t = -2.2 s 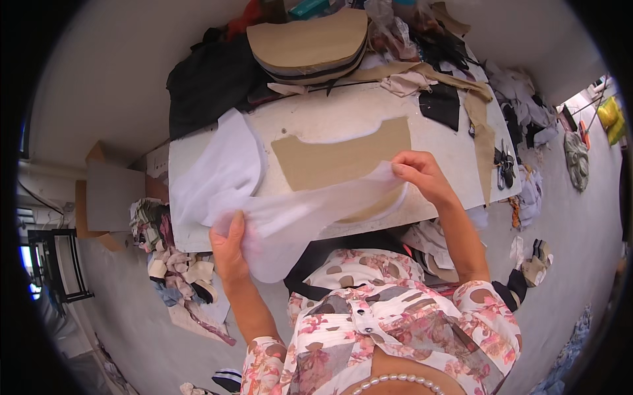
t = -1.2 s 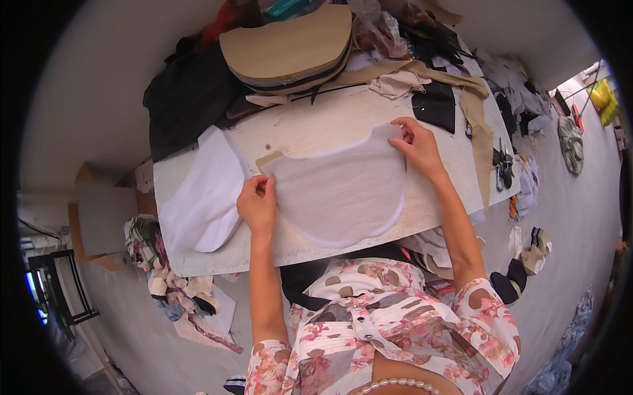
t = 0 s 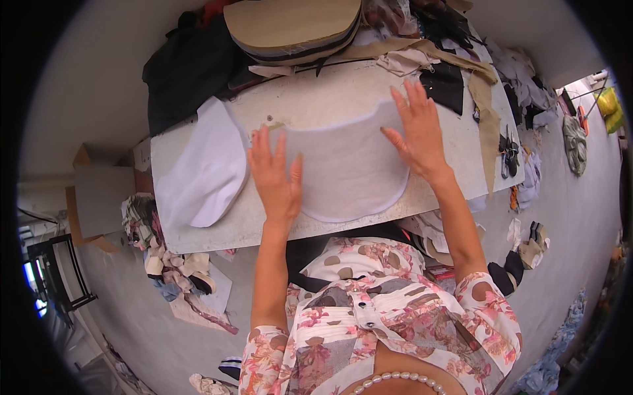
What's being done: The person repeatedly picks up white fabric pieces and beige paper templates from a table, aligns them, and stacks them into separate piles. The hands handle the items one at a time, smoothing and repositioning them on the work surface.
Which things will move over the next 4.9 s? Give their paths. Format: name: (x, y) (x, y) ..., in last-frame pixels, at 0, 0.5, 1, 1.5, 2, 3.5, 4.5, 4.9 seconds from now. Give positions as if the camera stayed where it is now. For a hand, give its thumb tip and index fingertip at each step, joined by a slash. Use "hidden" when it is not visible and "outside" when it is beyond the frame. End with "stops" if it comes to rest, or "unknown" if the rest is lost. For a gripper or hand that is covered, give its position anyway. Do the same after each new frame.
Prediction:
beige curved template piece: (294, 20) (294, 20) (294, 18) (288, 37) (279, 62) (339, 174) (338, 170) (338, 169)
left hand: (301, 157)/(282, 133) (323, 164)/(300, 134) (272, 138)/(263, 121) (235, 59)/(262, 53) (223, 72)/(218, 56) (257, 153)/(267, 149) (271, 143)/(264, 148) (272, 143)/(265, 148)
right hand: (382, 131)/(392, 93) (373, 148)/(377, 112) (281, 38)/(287, 31) (311, 86)/(312, 85) (314, 45)/(301, 35) (412, 118)/(401, 120) (394, 116)/(404, 113) (396, 114)/(406, 112)

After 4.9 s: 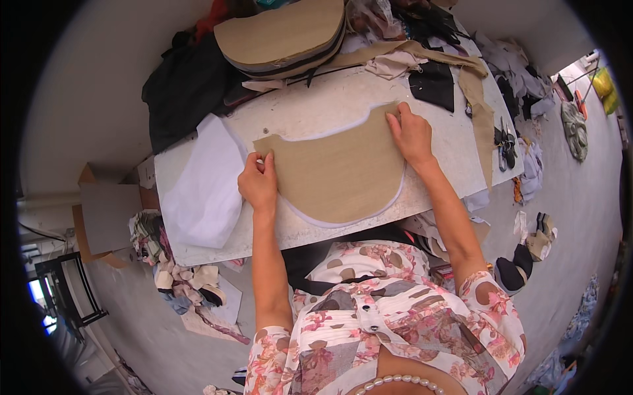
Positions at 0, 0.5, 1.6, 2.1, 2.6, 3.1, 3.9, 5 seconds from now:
white sheer fabric piece: (206, 186) (206, 186) (206, 186) (206, 186) (206, 186) (206, 193) (251, 241) (340, 188)
right hand: (387, 116)/(398, 114) (390, 114)/(402, 101) (397, 201)/(382, 180) (370, 188)/(365, 155) (377, 160)/(374, 125) (232, 229)/(210, 220) (276, 263)/(240, 256) (398, 144)/(397, 138)

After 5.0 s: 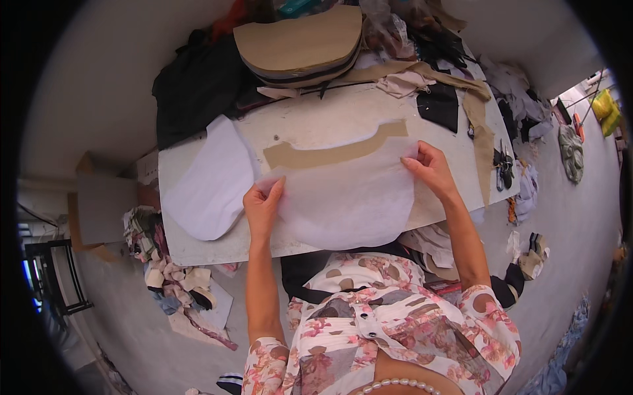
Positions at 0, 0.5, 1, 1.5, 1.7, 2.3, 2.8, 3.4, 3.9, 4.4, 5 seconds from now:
beige curved template piece: (299, 43) (299, 43) (299, 43) (299, 43) (299, 43) (299, 43) (292, 39) (282, 92) (284, 110) (338, 175) (341, 189)
left hand: (279, 181)/(281, 182) (279, 163)/(272, 168) (277, 162)/(270, 166) (278, 165)/(262, 154) (312, 176)/(294, 148) (304, 168)/(283, 142) (252, 101)/(278, 98) (256, 89)/(254, 74) (209, 112)/(212, 99) (236, 162)/(248, 147) (262, 169)/(273, 168)
right hand: (403, 160)/(402, 155) (401, 146)/(409, 148) (397, 142)/(406, 144) (398, 137)/(411, 126) (372, 161)/(379, 126) (325, 90)/(327, 80) (296, 71)/(297, 70) (302, 77)/(293, 71) (380, 77)/(376, 72) (429, 113)/(414, 115) (410, 136)/(400, 142)

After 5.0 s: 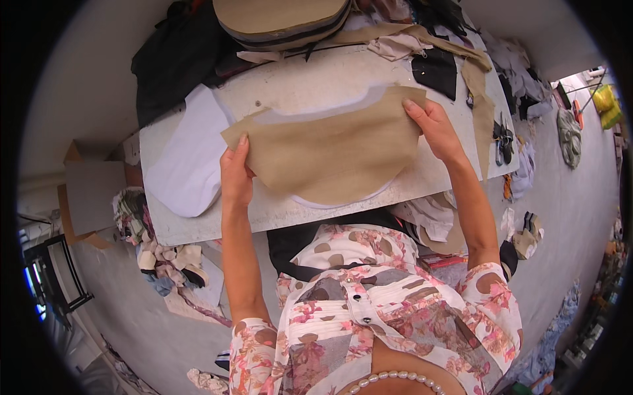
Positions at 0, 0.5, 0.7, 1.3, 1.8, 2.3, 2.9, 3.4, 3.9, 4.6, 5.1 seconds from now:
white sheer fabric piece: (188, 158) (188, 158) (188, 158) (188, 158) (188, 158) (193, 156) (194, 159) (247, 88) (270, 207) (270, 238) (261, 252)
left hand: (244, 137)/(256, 136) (261, 128)/(254, 141) (261, 127)/(253, 138) (293, 140)/(272, 110) (263, 145)/(245, 120) (152, 227)/(155, 214) (182, 191)/(167, 186) (180, 194)/(164, 191) (202, 216)/(249, 178) (242, 261)/(224, 245) (223, 267)/(210, 255)
right hand: (405, 101)/(394, 107) (385, 103)/(397, 104) (385, 101)/(397, 102) (367, 119)/(376, 84) (358, 108)/(361, 83) (201, 187)/(199, 178) (201, 155)/(206, 157) (257, 40)/(249, 50) (323, 232)/(320, 226) (282, 259)/(259, 252) (321, 198)/(314, 191)

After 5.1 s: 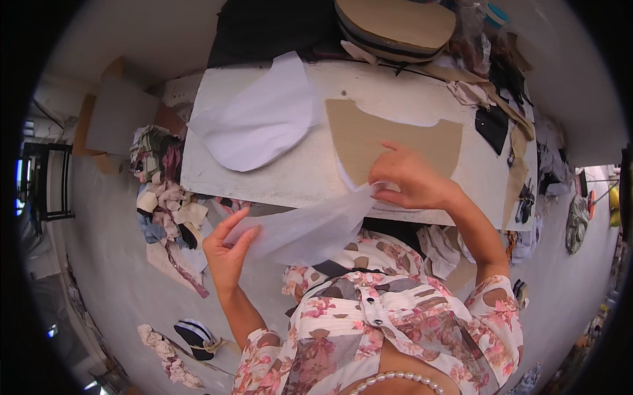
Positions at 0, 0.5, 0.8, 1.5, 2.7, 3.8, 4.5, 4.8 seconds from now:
white sheer fabric piece: (302, 227) (378, 195) (392, 199) (390, 165) stops
beige curved template piece: (396, 22) (396, 22) (396, 22) (396, 22) (396, 22) (397, 13) (367, 50) (388, 65)
left hand: (254, 229)/(246, 213) (278, 168)/(273, 168) (300, 153)/(295, 156) (333, 119)/(323, 122) (372, 148)/(365, 117) (342, 61)/(353, 63) (338, 24)/(337, 20) (304, 28)/(310, 23)
right hand: (379, 196)/(377, 187) (466, 198)/(460, 182) (479, 193)/(473, 179) (450, 145)/(453, 149) (421, 155)/(436, 124) (381, 35)/(382, 36) (416, 55)/(415, 48) (460, 77)/(455, 70)

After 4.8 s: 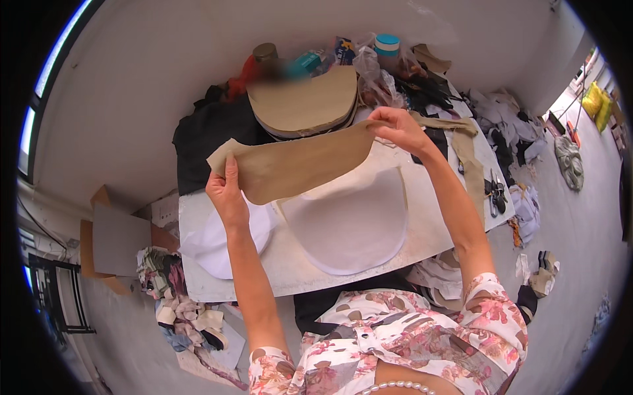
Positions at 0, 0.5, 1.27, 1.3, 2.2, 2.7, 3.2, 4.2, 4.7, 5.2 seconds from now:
beige curved template piece: (297, 166) (338, 208) (345, 234) (345, 233) (347, 229) stops
white sheer fabric piece: (218, 242) (218, 242) (218, 242) (218, 242) (218, 242) (218, 242) (218, 242) (225, 235) (206, 237) (217, 243)
left hand: (230, 159)/(235, 149) (252, 202)/(258, 189) (282, 212)/(285, 217) (284, 211)/(285, 218) (289, 209)/(278, 208) (324, 222)/(307, 197) (294, 251)/(288, 240) (205, 259)/(205, 235) (183, 246)/(195, 233) (194, 238)/(191, 235)
right hand: (371, 132)/(366, 126) (410, 152)/(403, 144) (393, 183)/(393, 180) (393, 183)/(395, 180) (390, 181)/(400, 175) (374, 208)/(377, 178) (283, 220)/(280, 212) (229, 247)/(227, 247) (225, 211)/(222, 206) (269, 230)/(263, 216)

